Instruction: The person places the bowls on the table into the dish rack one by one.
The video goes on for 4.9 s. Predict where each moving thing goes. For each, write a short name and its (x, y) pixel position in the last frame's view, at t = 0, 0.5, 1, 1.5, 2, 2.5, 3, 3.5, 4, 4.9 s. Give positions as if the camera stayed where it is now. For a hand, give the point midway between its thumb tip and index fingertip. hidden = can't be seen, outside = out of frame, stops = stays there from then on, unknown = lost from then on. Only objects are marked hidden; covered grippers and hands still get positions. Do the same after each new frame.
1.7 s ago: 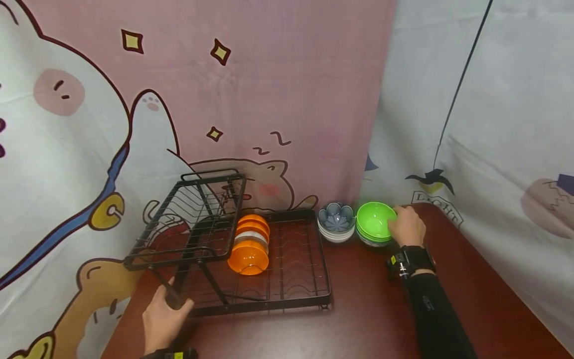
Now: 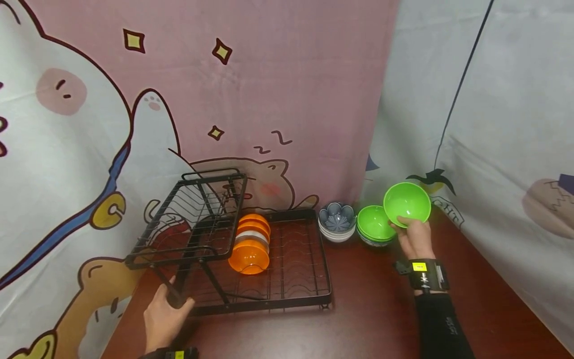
green plastic bowl: (406, 203) (376, 200) (287, 214) (243, 248) (238, 270) (241, 271) stops
right hand: (405, 211) (382, 204) (300, 208) (251, 241) (239, 260) (244, 264) (242, 262) (245, 263) (247, 261) (348, 202)

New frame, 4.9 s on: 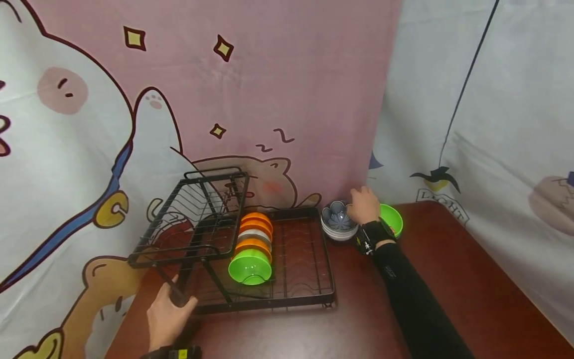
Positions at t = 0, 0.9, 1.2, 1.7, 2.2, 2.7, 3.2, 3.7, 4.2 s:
blue-gray flower-shaped bowl: (337, 215) (340, 203) (354, 182) (346, 194) (307, 208) (256, 248) (242, 273) (239, 283) (242, 282)
right hand: (351, 201) (355, 193) (362, 183) (352, 197) (318, 198) (261, 235) (244, 265) (244, 276) (244, 272)

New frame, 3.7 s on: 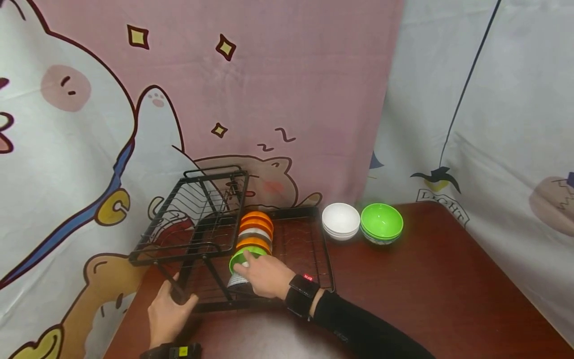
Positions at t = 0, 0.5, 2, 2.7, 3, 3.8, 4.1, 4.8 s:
white bowl: (341, 218) (341, 218) (339, 218) (341, 211) (360, 184) (368, 185) (363, 187) (291, 216)
right hand: (245, 275) (245, 270) (352, 212) (354, 197) (370, 178) (371, 187) (368, 188) (293, 211)

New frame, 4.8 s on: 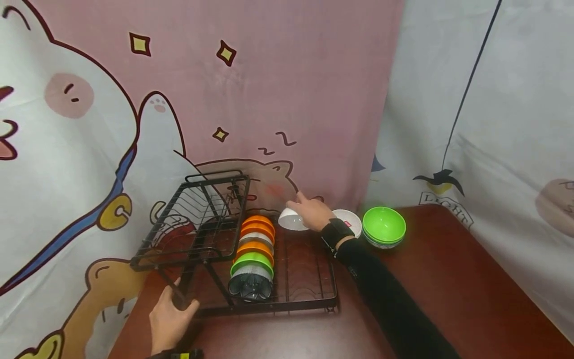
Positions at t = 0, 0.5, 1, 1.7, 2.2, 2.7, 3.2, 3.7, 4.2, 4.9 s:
white bowl: (349, 221) (349, 221) (349, 221) (349, 221) (349, 221) (342, 227) (344, 201) (357, 193) (347, 195) (289, 227)
right hand: (295, 214) (296, 220) (297, 218) (315, 203) (345, 212) (354, 218) (356, 195) (361, 195) (356, 193) (291, 222)

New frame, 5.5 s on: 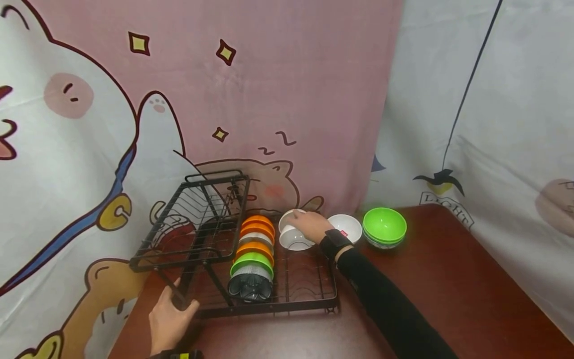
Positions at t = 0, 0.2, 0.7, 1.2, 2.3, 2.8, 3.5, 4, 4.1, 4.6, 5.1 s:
white bowl: (346, 227) (346, 227) (346, 227) (346, 227) (357, 188) (368, 191) (316, 212) (290, 239) (290, 237) (295, 249) (295, 248)
right hand: (293, 228) (293, 227) (298, 224) (343, 211) (364, 187) (372, 191) (324, 201) (291, 232) (290, 233) (293, 239) (294, 239)

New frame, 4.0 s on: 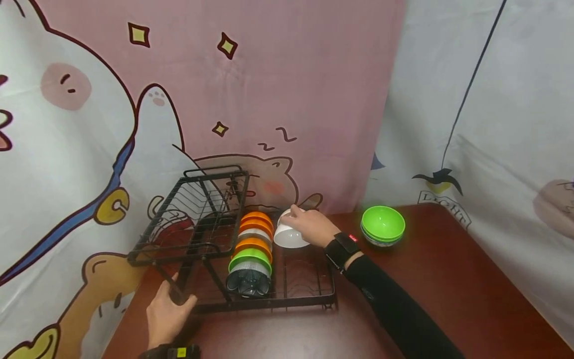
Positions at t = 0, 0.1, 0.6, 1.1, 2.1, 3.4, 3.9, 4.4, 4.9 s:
white bowl: (289, 235) (289, 234) (293, 246) stops
green plastic bowl: (383, 222) (383, 222) (383, 222) (383, 222) (383, 222) (383, 222) (385, 224) (387, 223) (390, 212)
right hand: (290, 229) (289, 230) (292, 236) (293, 236) (296, 237) (394, 215) (395, 219) (398, 219) (405, 200)

